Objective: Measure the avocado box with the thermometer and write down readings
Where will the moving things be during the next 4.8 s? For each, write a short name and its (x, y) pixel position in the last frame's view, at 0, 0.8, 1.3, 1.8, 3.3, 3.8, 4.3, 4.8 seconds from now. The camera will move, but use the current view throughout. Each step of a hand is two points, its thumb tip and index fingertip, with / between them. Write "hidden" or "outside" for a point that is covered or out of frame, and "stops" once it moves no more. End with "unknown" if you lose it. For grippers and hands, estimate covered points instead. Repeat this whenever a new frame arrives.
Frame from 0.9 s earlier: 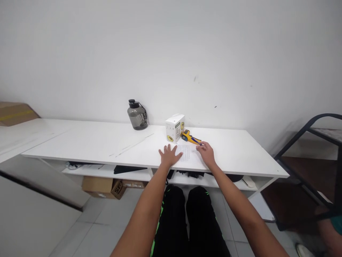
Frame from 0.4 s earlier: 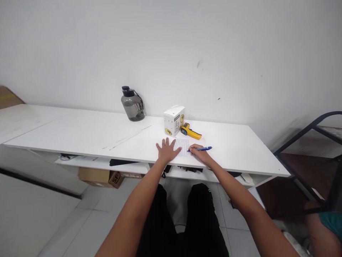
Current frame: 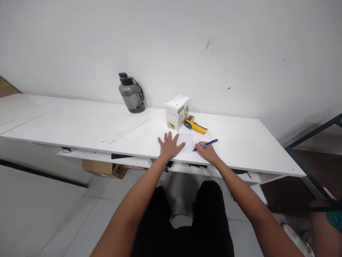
yellow infrared thermometer: (194, 126) (194, 126) (194, 126) (194, 126) (194, 126) (191, 124) (195, 122) (204, 110)
blue pen: (206, 144) (206, 144) (206, 144) (206, 144) (189, 143) stops
right hand: (195, 144)/(195, 150) (195, 144)/(196, 150) (195, 144)/(196, 150) (195, 144)/(196, 150) (198, 133)/(197, 128) (189, 129)/(195, 124) (193, 126)/(193, 123) (200, 120)/(200, 119)

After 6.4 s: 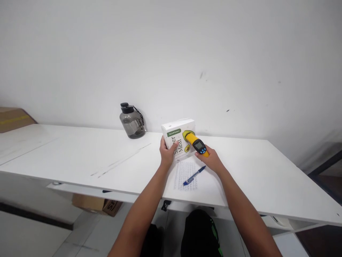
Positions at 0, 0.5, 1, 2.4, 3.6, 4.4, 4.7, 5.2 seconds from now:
yellow infrared thermometer: (197, 144) (204, 138) (204, 139) (199, 149) (201, 152) stops
blue pen: (194, 176) (194, 176) (194, 176) (194, 176) (216, 183) stops
left hand: (177, 141)/(171, 136) (178, 141)/(166, 136) (177, 141)/(166, 136) (185, 176)/(178, 163) stops
right hand: (194, 153)/(196, 150) (199, 146)/(204, 137) (199, 146)/(204, 137) (203, 161)/(198, 155) (199, 182)/(200, 191) (200, 181)/(201, 191) stops

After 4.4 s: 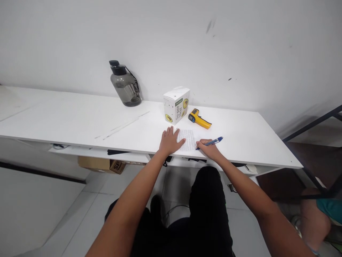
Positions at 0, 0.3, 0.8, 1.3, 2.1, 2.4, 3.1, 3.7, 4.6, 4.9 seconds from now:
yellow infrared thermometer: (198, 119) (198, 119) (198, 119) (198, 119) (198, 119) (198, 119) (198, 119) (198, 119) (197, 110) (200, 108)
blue pen: (210, 143) (210, 143) (210, 143) (210, 143) (210, 143) (210, 143) (200, 141) (181, 131) (183, 128) (183, 128)
right hand: (196, 142)/(197, 149) (196, 142)/(197, 149) (196, 143)/(198, 150) (197, 141)/(198, 149) (197, 141)/(200, 149) (197, 142)/(200, 149) (196, 138)/(194, 132) (190, 124)/(186, 122) (195, 119)/(198, 112) (194, 116)/(199, 109)

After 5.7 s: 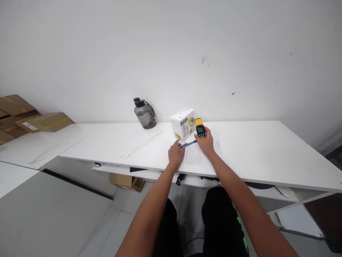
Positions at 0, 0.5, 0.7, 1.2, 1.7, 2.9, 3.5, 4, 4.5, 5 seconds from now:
white avocado box: (183, 124) (183, 124) (182, 122) (181, 126) (182, 127) (183, 126) (183, 126) (179, 125) (176, 124) (176, 123)
left hand: (183, 148)/(179, 140) (188, 145)/(177, 137) (190, 134)/(172, 127) (181, 129)/(173, 123) (179, 129)/(170, 122) stops
right hand: (195, 135)/(201, 127) (194, 136)/(197, 130) (194, 135)/(197, 135) (194, 136)/(197, 135) (191, 139)/(195, 136) (192, 138)/(195, 137) (192, 138)/(195, 137) (195, 135)/(199, 134) (197, 133)/(201, 133) (197, 133)/(201, 133)

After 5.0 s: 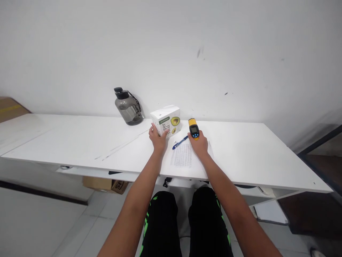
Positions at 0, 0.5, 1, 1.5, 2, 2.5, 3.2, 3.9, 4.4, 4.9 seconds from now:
yellow infrared thermometer: (194, 128) (193, 129) (197, 128) (201, 132) (204, 134) stops
blue pen: (181, 142) (181, 142) (181, 142) (181, 142) (178, 144) (178, 141) (195, 133) (198, 136) stops
left hand: (167, 130)/(152, 123) (167, 130)/(152, 123) (167, 130)/(152, 123) (167, 130)/(152, 123) (168, 130)/(152, 123) (168, 130)/(152, 124) (184, 139)/(183, 135) (188, 143)/(186, 136) (186, 141)/(186, 135) (186, 141)/(186, 135)
right hand: (188, 134)/(193, 134) (188, 134)/(193, 134) (198, 135)/(201, 129) (201, 138)/(204, 132) (190, 146)/(181, 140) (188, 142)/(186, 143) (193, 134)/(199, 135) (197, 128)/(192, 135) (191, 136)/(193, 142) (193, 136)/(194, 143)

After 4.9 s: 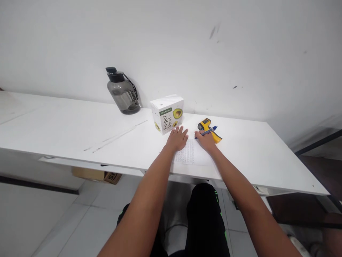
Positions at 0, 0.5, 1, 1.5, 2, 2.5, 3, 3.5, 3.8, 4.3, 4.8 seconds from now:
blue pen: (206, 132) (205, 132) (207, 132) (206, 131) (206, 131) (206, 130) (206, 131) (207, 133) (204, 136) (197, 136) (197, 127)
right hand: (196, 131)/(196, 138) (196, 133)/(196, 139) (197, 132)/(198, 138) (197, 132)/(198, 139) (197, 132)/(199, 138) (197, 132)/(199, 138) (197, 132)/(200, 138) (196, 127)/(195, 135) (194, 130)/(194, 133) (202, 133)/(199, 126) (205, 129)/(204, 125)

